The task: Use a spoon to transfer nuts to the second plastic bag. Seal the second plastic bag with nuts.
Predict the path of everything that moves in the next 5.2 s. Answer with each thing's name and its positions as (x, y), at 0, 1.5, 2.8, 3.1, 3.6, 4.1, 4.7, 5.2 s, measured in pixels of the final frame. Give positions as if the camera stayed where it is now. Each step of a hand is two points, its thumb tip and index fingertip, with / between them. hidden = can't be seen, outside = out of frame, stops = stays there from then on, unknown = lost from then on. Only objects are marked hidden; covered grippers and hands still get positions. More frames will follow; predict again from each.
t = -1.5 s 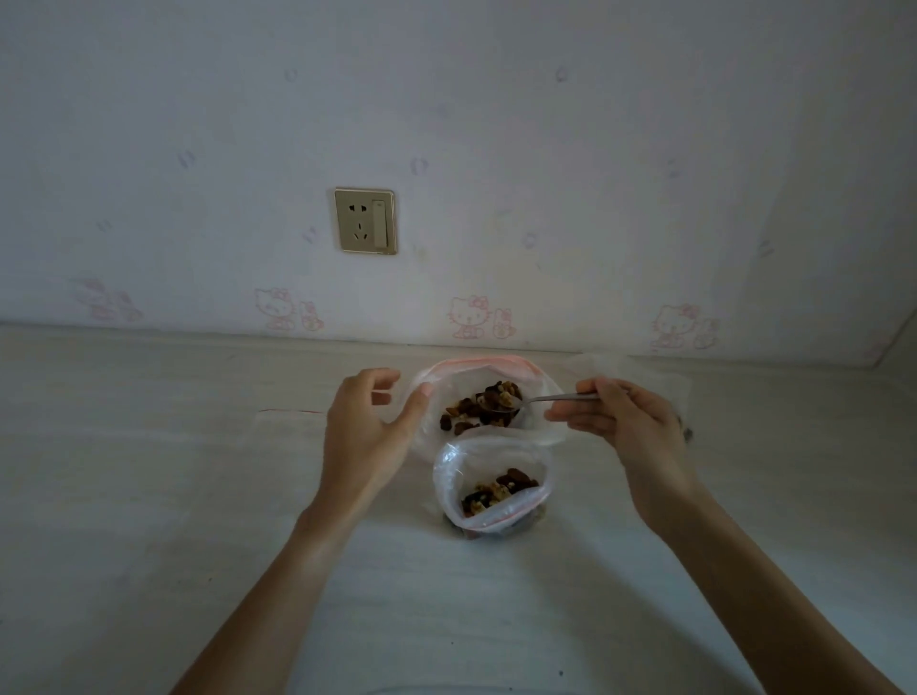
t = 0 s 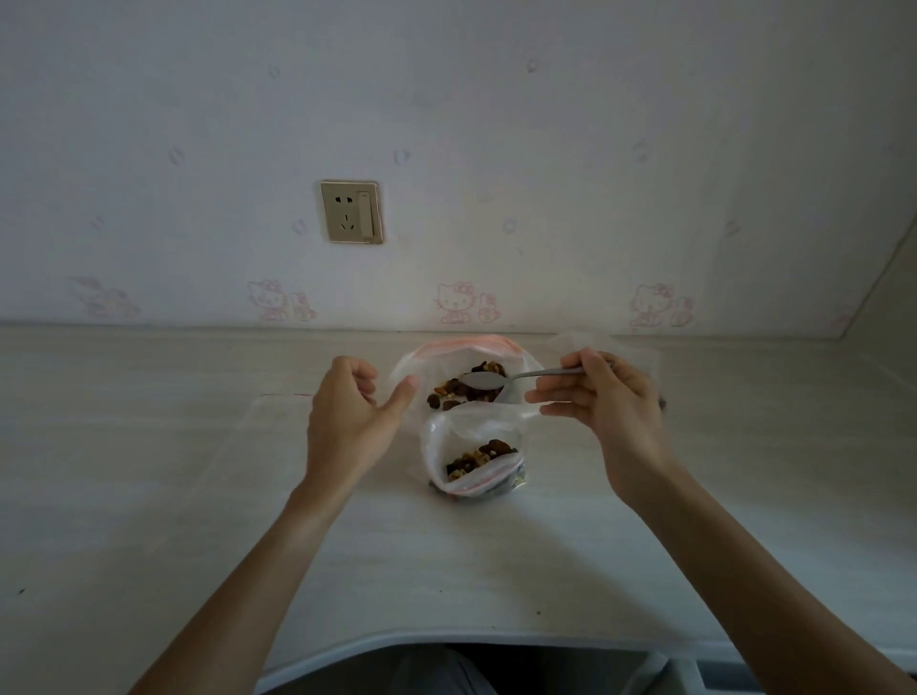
metal spoon: (527, 375) (489, 389) (492, 383) (494, 382) (503, 370) (532, 401) (543, 416) (514, 392)
left hand: (413, 377)/(375, 378) (431, 362)/(433, 366) (422, 363)/(429, 366) (425, 360)/(433, 360) (427, 359)/(421, 341) (434, 397)/(428, 403) (431, 417)/(434, 427) (434, 423)/(439, 434)
right hand: (589, 352)/(559, 367) (518, 359)/(499, 384) (516, 371)/(497, 381) (524, 369)/(506, 380) (544, 354)/(521, 365) (590, 367)/(564, 387) (579, 395)/(556, 409) (548, 375)/(528, 387)

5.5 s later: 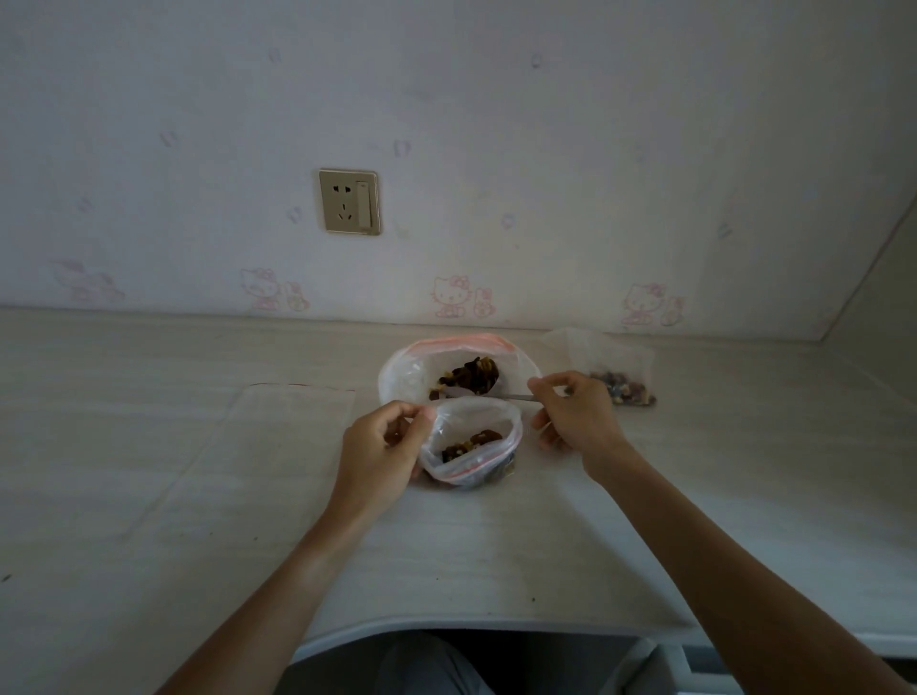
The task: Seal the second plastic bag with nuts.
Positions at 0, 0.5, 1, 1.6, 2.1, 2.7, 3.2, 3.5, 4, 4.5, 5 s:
metal spoon: (499, 396) (559, 417) stops
clear zip bag with a full portion of nuts: (470, 444) (468, 443) (480, 433) (479, 434) (474, 433) (477, 429) (476, 430) (477, 439) (481, 424) (480, 429) (490, 422)
left hand: (429, 409)/(433, 430) (416, 430)/(429, 441) (459, 422)/(442, 430) (462, 406)/(466, 415) (459, 418)/(449, 413) (451, 398)/(468, 397) (448, 411)/(448, 392) (414, 400)/(420, 397) (428, 373)/(458, 382) (430, 391)/(429, 382) (468, 372)/(464, 390)
right hand: (534, 376)/(538, 383) (521, 414)/(514, 440) (518, 407)/(523, 410) (537, 388)/(508, 405) (515, 397)/(509, 401) (523, 380)/(512, 411) (518, 396)/(527, 404) (541, 402)/(543, 388) (537, 391)/(516, 390) (552, 386)/(546, 374) (532, 354)/(513, 378)

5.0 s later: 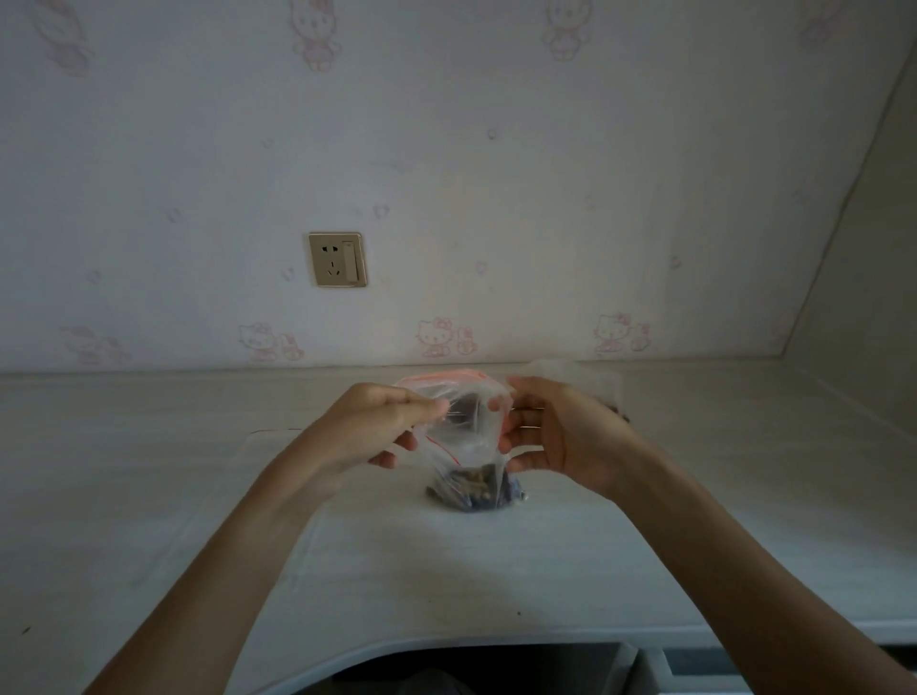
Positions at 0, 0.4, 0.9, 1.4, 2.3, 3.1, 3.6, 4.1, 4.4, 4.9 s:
clear zip bag with a full portion of nuts: (470, 450) (466, 445) (465, 446) (461, 455) (465, 459) (457, 450) (458, 445) (450, 443) (446, 441) (605, 392)
left hand: (446, 406)/(443, 422) (415, 387)/(417, 386) (436, 370)/(425, 377) (395, 363)/(411, 353) (451, 403)/(400, 406) (438, 406)/(423, 391) (415, 389)/(397, 367) (403, 418)/(368, 351) (434, 450)/(429, 459) (487, 478)/(490, 466)
right hand: (500, 386)/(486, 409) (511, 403)/(512, 400) (502, 388)/(515, 388) (510, 370)/(485, 357) (488, 421)/(497, 394) (498, 401)/(508, 380) (496, 379)/(514, 357) (503, 399)/(516, 340) (463, 460)/(469, 417) (624, 406)/(605, 422)

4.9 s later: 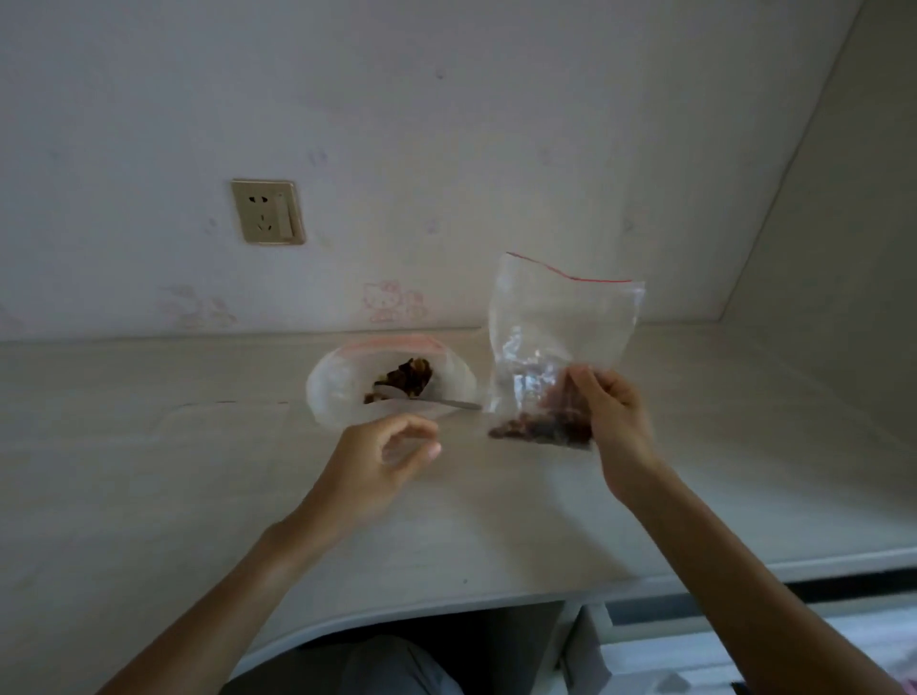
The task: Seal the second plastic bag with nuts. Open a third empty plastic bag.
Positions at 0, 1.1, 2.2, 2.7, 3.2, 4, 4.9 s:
clear zip bag with a full portion of nuts: (556, 355) (530, 326) stops
clear zip bag, empty or nearly empty: (193, 480) (193, 480) (271, 480) (388, 463) (376, 446) (407, 390) (401, 383)
left hand: (435, 447)/(438, 434) (391, 451)/(398, 441) (268, 427)/(264, 429) (321, 345)/(317, 368) (303, 360)/(295, 363) (353, 381)/(352, 391) (348, 379)/(329, 389)
right hand: (575, 369)/(556, 386) (496, 374)/(493, 370) (316, 396)/(315, 405) (393, 391)/(376, 388) (439, 371)/(440, 376) (459, 365)/(460, 367) (456, 375)/(461, 380)

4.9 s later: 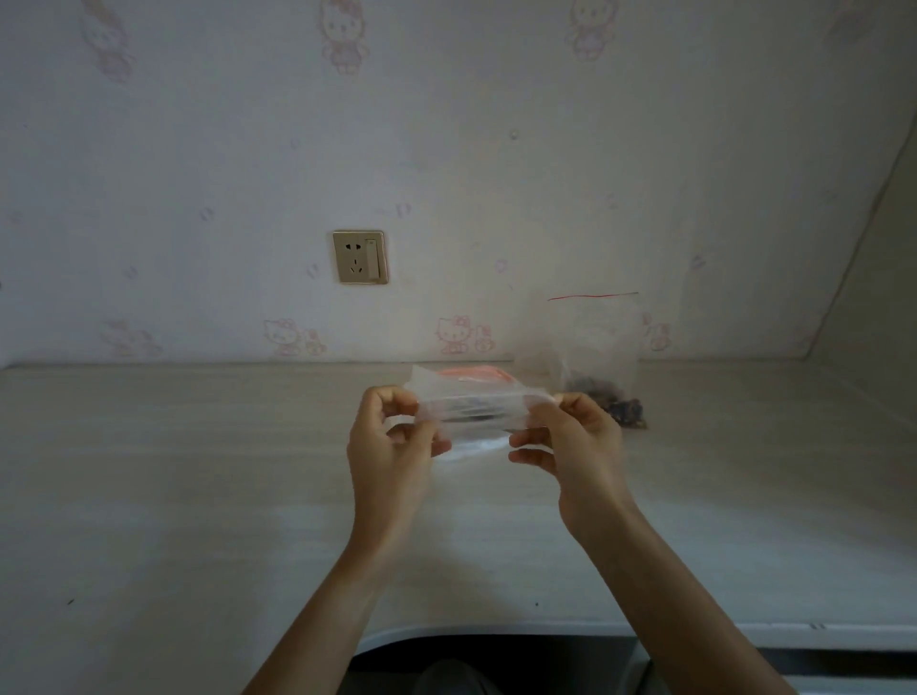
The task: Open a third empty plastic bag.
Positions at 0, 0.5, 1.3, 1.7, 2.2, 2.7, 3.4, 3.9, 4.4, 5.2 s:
clear zip bag, empty or nearly empty: (480, 410) (480, 416) (488, 436) (476, 427) (479, 435) (472, 438) (477, 447) (481, 444) (488, 444) (478, 499)
left hand: (432, 404)/(415, 413) (434, 419)/(430, 416) (431, 418)/(455, 413) (447, 432)/(422, 434) (433, 431)/(413, 425) (425, 422)/(438, 430) (468, 447)/(434, 456) (444, 436)/(441, 426) (432, 437)/(472, 441) (477, 541)/(458, 482)
right hand: (528, 405)/(532, 410) (525, 416)/(515, 409) (533, 411)/(509, 405) (510, 420)/(508, 427) (521, 432)/(515, 429) (511, 429)/(486, 433) (500, 447)/(493, 437) (502, 430)/(511, 446) (521, 444)/(505, 418) (498, 520)/(498, 496)

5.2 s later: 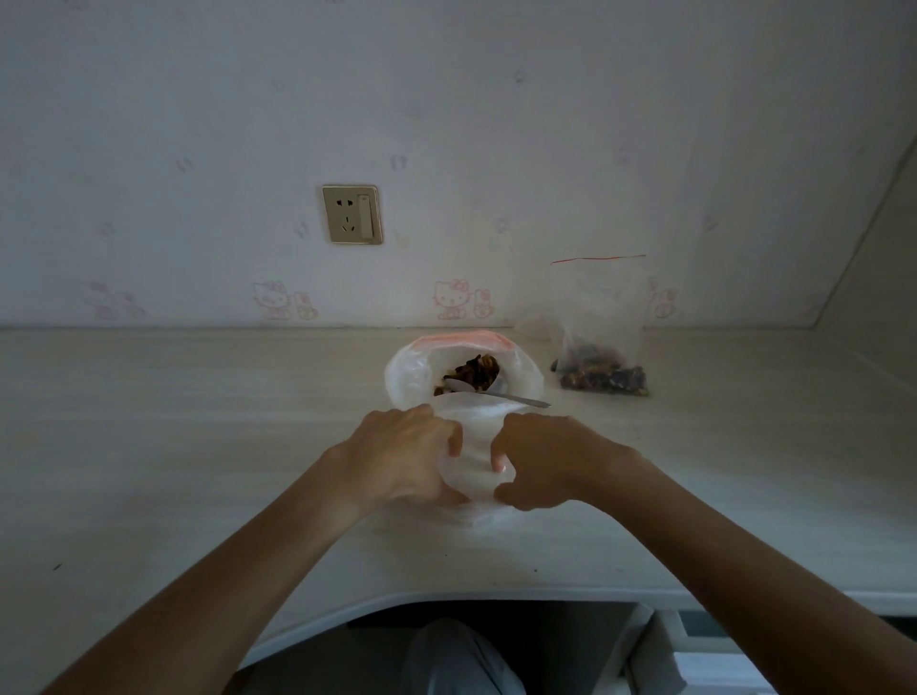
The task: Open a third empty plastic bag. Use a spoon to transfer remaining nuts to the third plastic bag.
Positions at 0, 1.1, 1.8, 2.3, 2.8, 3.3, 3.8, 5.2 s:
metal spoon: (496, 394) (493, 391) (501, 380) (512, 348) (519, 353) (511, 366) (520, 358) (543, 419)
left hand: (475, 508)/(455, 449) (429, 394)/(419, 392) (461, 357)/(442, 345) (439, 348)/(444, 343) (455, 358)/(454, 357) (444, 355)/(455, 355) (449, 354)/(432, 330) (447, 424)/(444, 434)
right hand: (497, 487)/(496, 463) (526, 388)/(530, 392) (519, 379)/(530, 396) (525, 333)/(536, 355) (535, 339)/(541, 364) (535, 358)/(526, 378) (552, 356)/(540, 373) (580, 408)/(584, 441)

